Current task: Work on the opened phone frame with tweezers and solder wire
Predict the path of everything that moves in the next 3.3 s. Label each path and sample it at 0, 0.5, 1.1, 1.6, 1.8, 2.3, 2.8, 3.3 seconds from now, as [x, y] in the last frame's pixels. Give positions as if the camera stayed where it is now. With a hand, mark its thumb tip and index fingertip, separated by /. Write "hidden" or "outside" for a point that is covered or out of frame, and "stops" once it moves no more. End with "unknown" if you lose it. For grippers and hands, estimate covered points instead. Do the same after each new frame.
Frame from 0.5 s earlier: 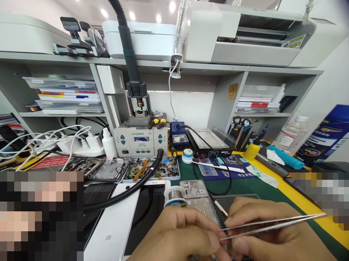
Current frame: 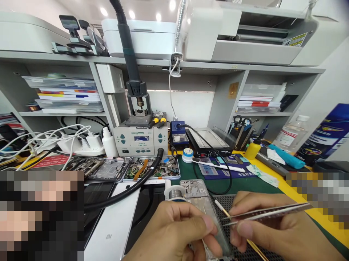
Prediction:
perforated metal tweezers: [266, 214] [261, 196] [254, 202] [247, 209] [250, 209] [252, 212] stops
left hand: [230, 218]/[212, 235] [218, 237]/[214, 252] [204, 237]/[206, 254] [188, 236]/[202, 252] [185, 227]/[197, 240] [181, 224]/[192, 241] [199, 222]/[198, 229] [190, 226]/[193, 239]
right hand: [231, 228]/[229, 221] [233, 202]/[238, 219] [216, 222]/[230, 225] [215, 218]/[227, 234] [219, 216]/[219, 225] [220, 226]/[224, 236] [220, 229]/[227, 239] [222, 234]/[227, 241]

